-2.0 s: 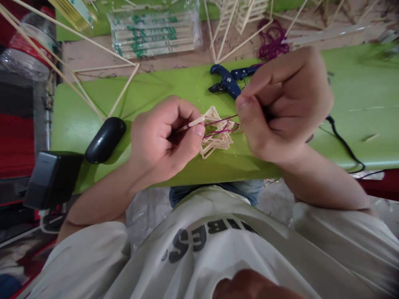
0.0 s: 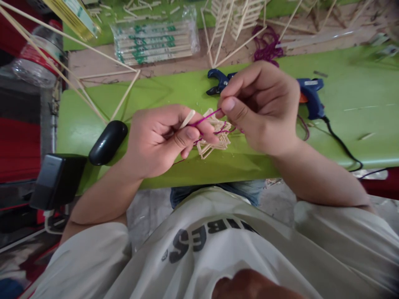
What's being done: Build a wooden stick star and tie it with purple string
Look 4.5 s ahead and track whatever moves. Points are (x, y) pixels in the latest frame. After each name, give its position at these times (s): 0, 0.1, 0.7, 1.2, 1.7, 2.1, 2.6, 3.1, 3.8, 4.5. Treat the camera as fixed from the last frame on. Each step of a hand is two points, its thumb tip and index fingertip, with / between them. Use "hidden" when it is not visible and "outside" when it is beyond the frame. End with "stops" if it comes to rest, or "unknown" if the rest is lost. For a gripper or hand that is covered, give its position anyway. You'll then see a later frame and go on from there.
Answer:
wooden stick: (183, 125) (180, 123) (188, 142) (194, 143) (169, 132) (186, 153) (167, 141) (160, 137) stops
purple string: (206, 117) (202, 118) (206, 114) (206, 123) (208, 119) (210, 120) (205, 122) (203, 125) stops
left hand: (208, 132)/(213, 129) (210, 132)/(216, 127) (201, 122)/(214, 118) (196, 125)/(201, 132) (198, 129)/(213, 127) (203, 129)/(220, 124) (201, 122)/(213, 113) (210, 133)/(208, 130) (209, 129)/(204, 128) (205, 133)/(201, 133)
right hand: (222, 107)/(223, 97) (217, 112)/(219, 100) (201, 132)/(205, 135) (206, 126)/(212, 135) (209, 119)/(217, 128) (203, 127)/(211, 132) (197, 148)/(209, 147) (206, 126)/(218, 134) (213, 119)/(221, 131) (215, 132)/(212, 137)

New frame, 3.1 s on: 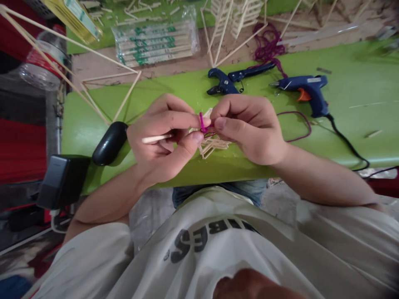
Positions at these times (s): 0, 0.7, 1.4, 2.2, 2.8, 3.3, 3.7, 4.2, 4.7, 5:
wooden stick: (161, 138) (160, 139) (163, 138) (166, 144) (176, 146) (168, 131) (180, 135) (177, 130) (182, 129) (178, 125)
purple string: (203, 125) (202, 125) (203, 125) (202, 131) (204, 134) (204, 131) (207, 131) (201, 126) stops
left hand: (210, 133)/(208, 130) (209, 129)/(205, 128) (205, 133)/(202, 133) (211, 138)/(199, 139) (216, 144)/(199, 142) (219, 147)/(202, 137) (221, 142)/(203, 143) (217, 132)/(197, 135) (219, 133)/(200, 135) (216, 137)/(202, 136)
right hand: (205, 126)/(218, 134) (212, 119)/(222, 131) (216, 131)/(212, 137) (217, 137)/(216, 141) (214, 142)/(212, 142) (206, 137)/(210, 138) (200, 147)/(214, 144) (208, 139)/(218, 138) (203, 138)/(208, 133) (209, 139)/(218, 141)

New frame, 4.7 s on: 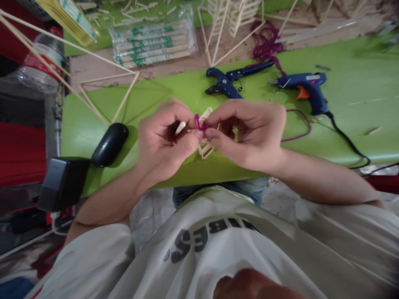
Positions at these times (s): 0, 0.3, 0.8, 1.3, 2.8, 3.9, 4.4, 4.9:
wooden stick: (180, 129) (175, 125) (186, 136) (185, 134) (187, 130) (188, 127) (180, 121) (178, 123)
purple string: (200, 126) (201, 129) (206, 139) (203, 139) (205, 132) (204, 130) (205, 122) (206, 122)
left hand: (217, 133)/(198, 135) (214, 136)/(201, 136) (254, 140)/(231, 141) (209, 145)/(197, 146) (209, 136)/(198, 142) (216, 138)/(197, 139) (216, 131)/(200, 134) (218, 140)/(206, 128)
right hand: (201, 138)/(206, 133) (207, 139)/(216, 141) (216, 150)/(224, 149) (211, 152)/(222, 150) (212, 144)/(222, 140) (203, 140)/(210, 132) (194, 141)/(211, 130) (198, 131)/(215, 135)

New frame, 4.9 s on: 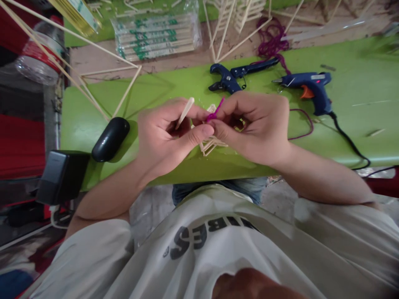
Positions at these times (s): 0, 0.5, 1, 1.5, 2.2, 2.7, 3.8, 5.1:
wooden stick: (183, 117) (185, 113) (175, 107) (177, 112) (189, 117) (184, 114) (186, 114) (184, 108)
purple string: (211, 117) (206, 116) (200, 115) (207, 121) (214, 124) (213, 123) (212, 121) (212, 116)
left hand: (224, 136)/(211, 124) (220, 129)/(206, 126) (217, 125)/(203, 124) (217, 141)/(204, 128) (220, 127)/(207, 130) (224, 130)/(206, 128) (220, 134)/(201, 129) (218, 131)/(206, 124)
right hand: (202, 127)/(219, 132) (204, 136)/(212, 142) (206, 135)/(215, 133) (211, 128)/(211, 134) (215, 126)/(225, 132) (212, 125)/(218, 129) (209, 122)/(220, 124) (205, 114)/(219, 118)

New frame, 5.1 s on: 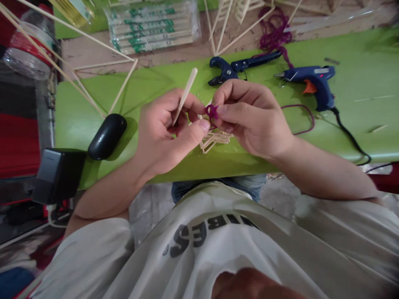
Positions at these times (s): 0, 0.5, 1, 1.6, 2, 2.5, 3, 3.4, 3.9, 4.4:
wooden stick: (182, 102) (175, 95) (184, 101) (170, 98) (149, 84) (135, 72) (158, 86) (160, 88) (197, 104) (201, 113)
purple string: (211, 111) (211, 114) (210, 114) (203, 115) (195, 108) (192, 114) (201, 115) (206, 113) (221, 110) (221, 111)
left hand: (218, 127)/(206, 119) (216, 125)/(208, 107) (220, 130)/(212, 109) (220, 123)/(206, 110) (208, 112)/(195, 99) (186, 111)/(172, 102) (203, 124)/(188, 106) (209, 121)/(199, 101) (202, 112)/(206, 110) (208, 118)/(213, 115)
right hand: (204, 108)/(219, 113) (202, 116)/(218, 116) (203, 113)/(216, 116) (200, 126)/(203, 116) (199, 122)/(211, 126) (202, 131)/(213, 139) (197, 138)/(198, 117) (200, 127)/(210, 124) (210, 122)/(221, 122) (210, 122)/(223, 122)

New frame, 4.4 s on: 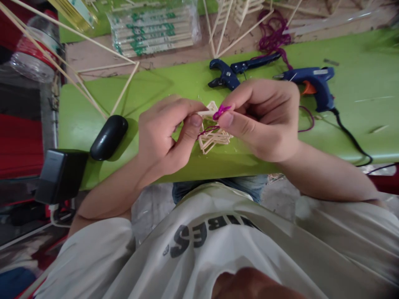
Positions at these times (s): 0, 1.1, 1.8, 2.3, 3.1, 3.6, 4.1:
wooden stick: (201, 114) (200, 131) (203, 122) (204, 120) (206, 113) (201, 120) (196, 151)
purple string: (220, 112) (204, 133) (205, 126) (207, 123) (205, 114) (210, 115) (213, 121)
left hand: (207, 120)/(212, 116) (209, 126)/(190, 142) (210, 119)/(202, 124) (207, 120)/(201, 119) (200, 112)/(203, 112) (212, 121)/(207, 118) (205, 125)/(209, 123)
right hand: (209, 123)/(222, 123) (198, 148)/(215, 142) (198, 137)/(214, 132) (206, 122)/(217, 125) (202, 139)/(213, 125) (200, 136)/(215, 129) (202, 145)/(218, 136)

